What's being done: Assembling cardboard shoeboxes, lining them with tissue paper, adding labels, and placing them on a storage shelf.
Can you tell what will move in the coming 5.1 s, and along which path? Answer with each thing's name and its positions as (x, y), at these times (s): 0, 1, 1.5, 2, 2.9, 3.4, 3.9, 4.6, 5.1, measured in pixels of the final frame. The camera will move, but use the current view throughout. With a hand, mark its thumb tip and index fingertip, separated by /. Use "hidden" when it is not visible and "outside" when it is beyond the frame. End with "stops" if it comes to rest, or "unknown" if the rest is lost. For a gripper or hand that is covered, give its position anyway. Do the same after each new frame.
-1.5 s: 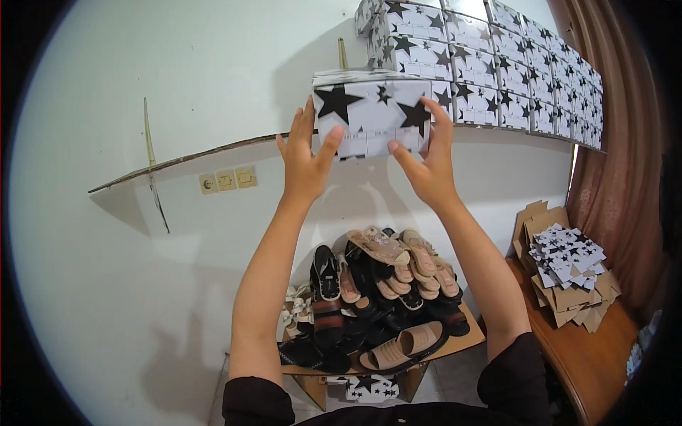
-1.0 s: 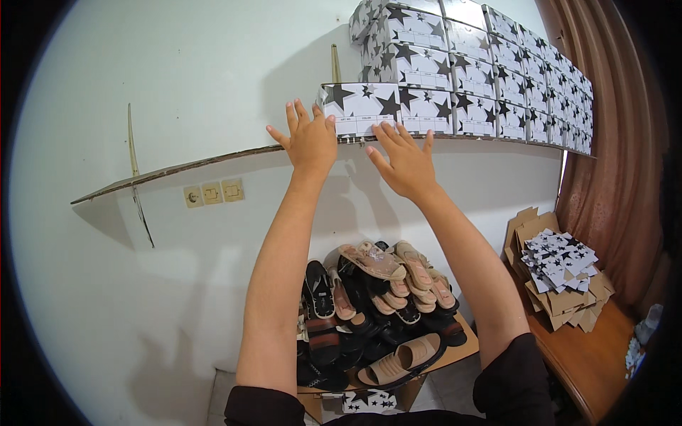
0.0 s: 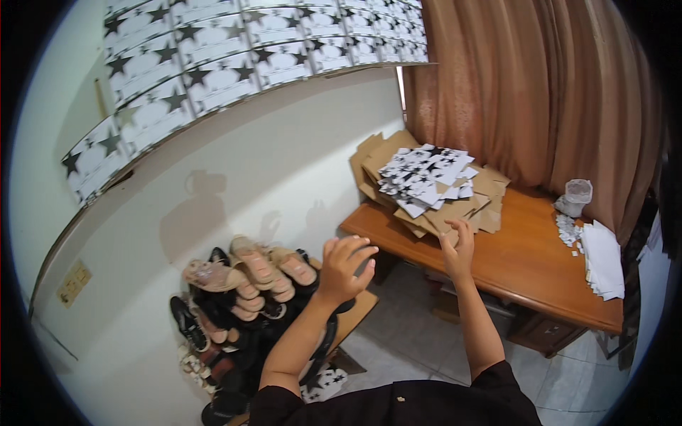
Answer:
star-patterned folding shoebox: (424, 174) (430, 164) (436, 144) (472, 150) (529, 217) (529, 230) (533, 229) (537, 214) (540, 230)
left hand: (371, 263)/(374, 251) (421, 212)/(423, 203) (413, 164)/(413, 165) (417, 152)/(421, 156) (492, 198)/(496, 214) (477, 212)/(483, 223) (481, 234)/(478, 236) (490, 221)/(492, 221) (529, 220)/(520, 206)
right hand: (445, 237)/(448, 224) (469, 228)/(469, 223) (470, 209)/(473, 201) (518, 201)/(515, 197) (560, 243)/(553, 241) (559, 248)/(547, 253) (561, 246)/(549, 249) (547, 255)/(556, 248) (551, 279)/(559, 269)

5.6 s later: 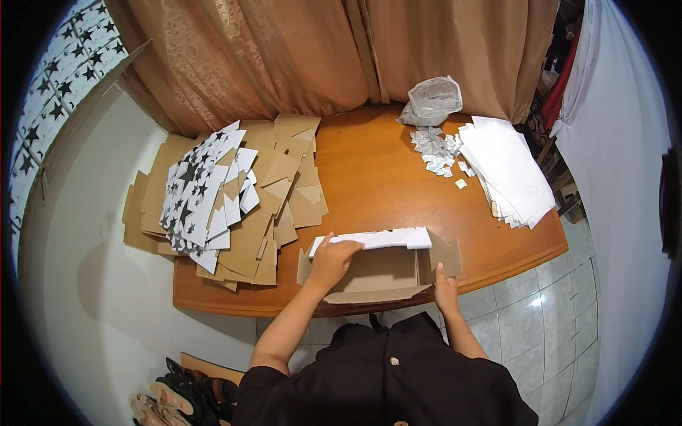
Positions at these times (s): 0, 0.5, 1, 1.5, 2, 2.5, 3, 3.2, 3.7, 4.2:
star-patterned folding shoebox: (380, 264) (369, 267) (367, 265) (371, 265) (370, 263) (371, 264) (371, 263) (370, 264) (344, 245) (405, 235)
left hand: (353, 257)/(360, 245) (351, 276)/(360, 269) (275, 259)/(267, 245) (340, 273)/(306, 244) (320, 271)/(305, 251) (358, 296)/(351, 273) (355, 294)/(349, 273) (324, 285)/(310, 270) (283, 269)/(272, 260) (402, 272)/(387, 249)
right hand: (437, 266)/(433, 266) (417, 279)/(411, 266) (411, 279)/(412, 273) (424, 265)/(413, 259) (411, 287)/(408, 273) (401, 290)/(405, 273) (403, 291)/(405, 274) (419, 277)/(426, 257) (410, 271)/(407, 256) (461, 242)/(461, 222)

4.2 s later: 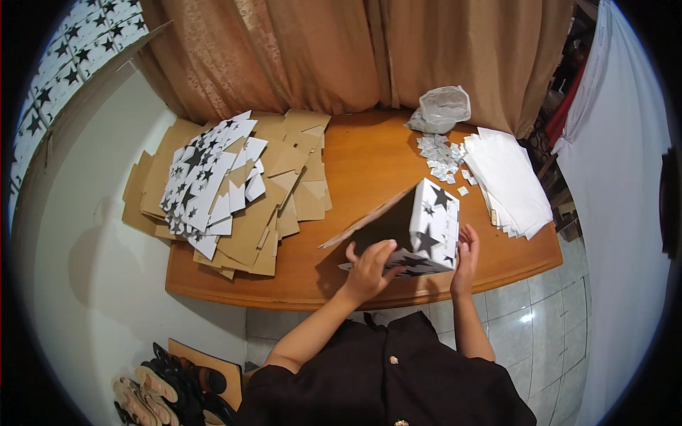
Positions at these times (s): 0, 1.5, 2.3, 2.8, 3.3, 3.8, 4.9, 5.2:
star-patterned folding shoebox: (410, 232) (402, 231) (376, 217) (373, 212) (372, 210) (367, 203) stops
white tissue paper sheet: hidden hidden hidden (513, 177) (513, 172) (444, 196) (304, 237) (283, 234)
left hand: (403, 270)/(392, 244) (409, 290)/(403, 282) (372, 261)/(350, 263) (392, 272)/(392, 261) (395, 269)/(396, 254) (406, 238)/(393, 206) (252, 215)/(252, 210) (246, 235)/(233, 215)
right hand: (463, 244)/(463, 226) (445, 253)/(454, 235) (401, 260)/(408, 257) (452, 185)/(449, 186) (477, 189)/(486, 179) (400, 252)/(398, 235) (355, 258)/(358, 251) (296, 276)/(295, 239)

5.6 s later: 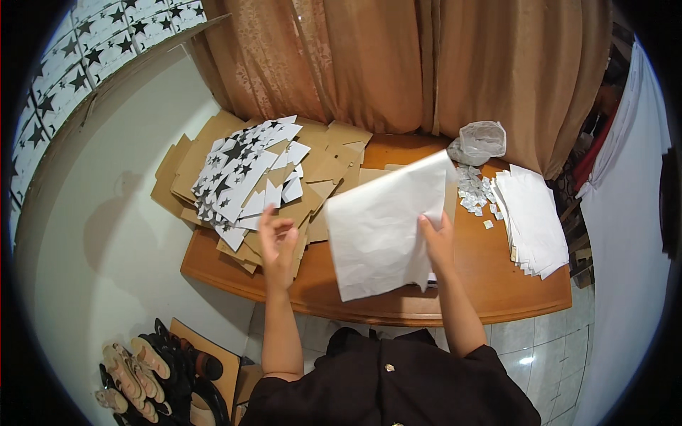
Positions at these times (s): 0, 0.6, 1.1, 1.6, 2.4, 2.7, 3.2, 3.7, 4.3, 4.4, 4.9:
star-patterned folding shoebox: (375, 175) (375, 175) (375, 175) (375, 175) (375, 175) (375, 175) (375, 175) (375, 175) (409, 198) (406, 205) (403, 230)
white tissue paper sheet: (386, 229) (413, 250) (410, 207) (406, 229) (411, 232) (406, 243) (404, 246) (406, 255) (409, 240) stops
left hand: (293, 230)/(267, 206) (366, 205)/(370, 203) (370, 214)/(366, 200) (376, 220)/(373, 214) (384, 236)/(382, 209) (376, 263)/(366, 232) (414, 273)/(424, 268) (410, 280)/(417, 268) (387, 283)/(389, 277) (387, 279)/(385, 278) (390, 263)/(388, 262)
right hand: (422, 219)/(423, 208) (443, 244)/(438, 228) (450, 246)/(459, 233) (444, 260)/(457, 250) (442, 291)/(469, 274) (441, 294)/(467, 280) (435, 293)/(459, 274) (448, 283)/(459, 269) (478, 223)/(483, 215) (477, 221)/(484, 214) (486, 217)/(489, 213)

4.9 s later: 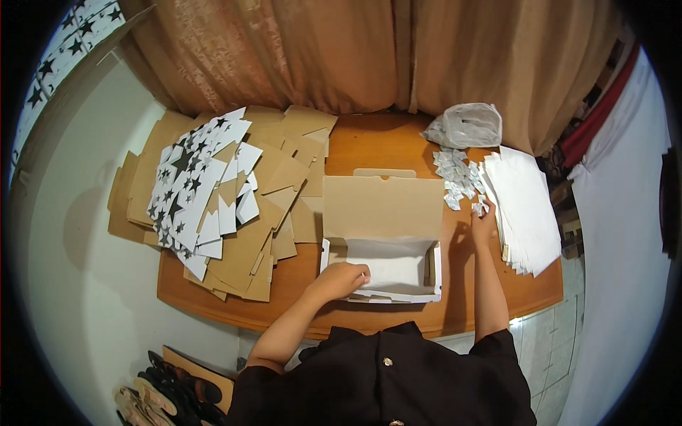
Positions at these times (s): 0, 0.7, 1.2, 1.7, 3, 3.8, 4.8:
white tissue paper sheet: (386, 266) (379, 264) (379, 265) (376, 267) (368, 265) (369, 270) (379, 279)
small white sachet: (480, 209) (394, 264) (395, 272) (391, 263) (391, 263) (373, 269) (388, 266)
left hand: (368, 281)/(365, 279) (374, 262)/(368, 249) (358, 291)/(374, 267) (363, 265)/(365, 243) (381, 283)/(374, 282) (354, 251)/(356, 233) (374, 290)/(379, 285)
right hand: (474, 211)/(478, 206) (397, 273)/(398, 246) (405, 277)/(401, 268) (396, 270)/(394, 263) (396, 267)/(395, 263) (377, 271)/(375, 270) (393, 272)/(393, 265)

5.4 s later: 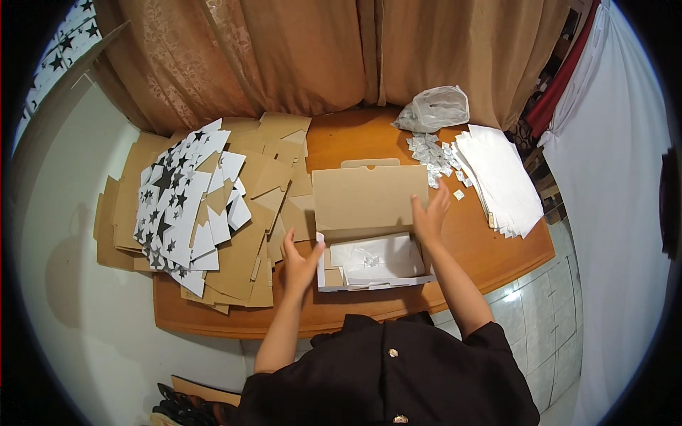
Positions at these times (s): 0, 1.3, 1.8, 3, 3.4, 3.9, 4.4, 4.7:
star-patterned folding shoebox: (373, 228) (376, 244) (374, 242) (380, 232) (380, 231) (377, 226) (370, 235) (372, 250)
left hand: (321, 247)/(298, 232) (367, 283)/(366, 275) (357, 282)/(352, 274) (373, 271)/(377, 264) (376, 263)/(375, 259) (370, 259)/(373, 256) (347, 257)/(346, 252) (366, 292)/(350, 279)
right hand: (421, 195)/(440, 179) (401, 274)/(406, 250) (405, 273)/(401, 260) (391, 270)/(388, 262) (395, 263)/(393, 258) (397, 239)/(398, 229) (413, 236)/(419, 224) (419, 271)/(416, 261)

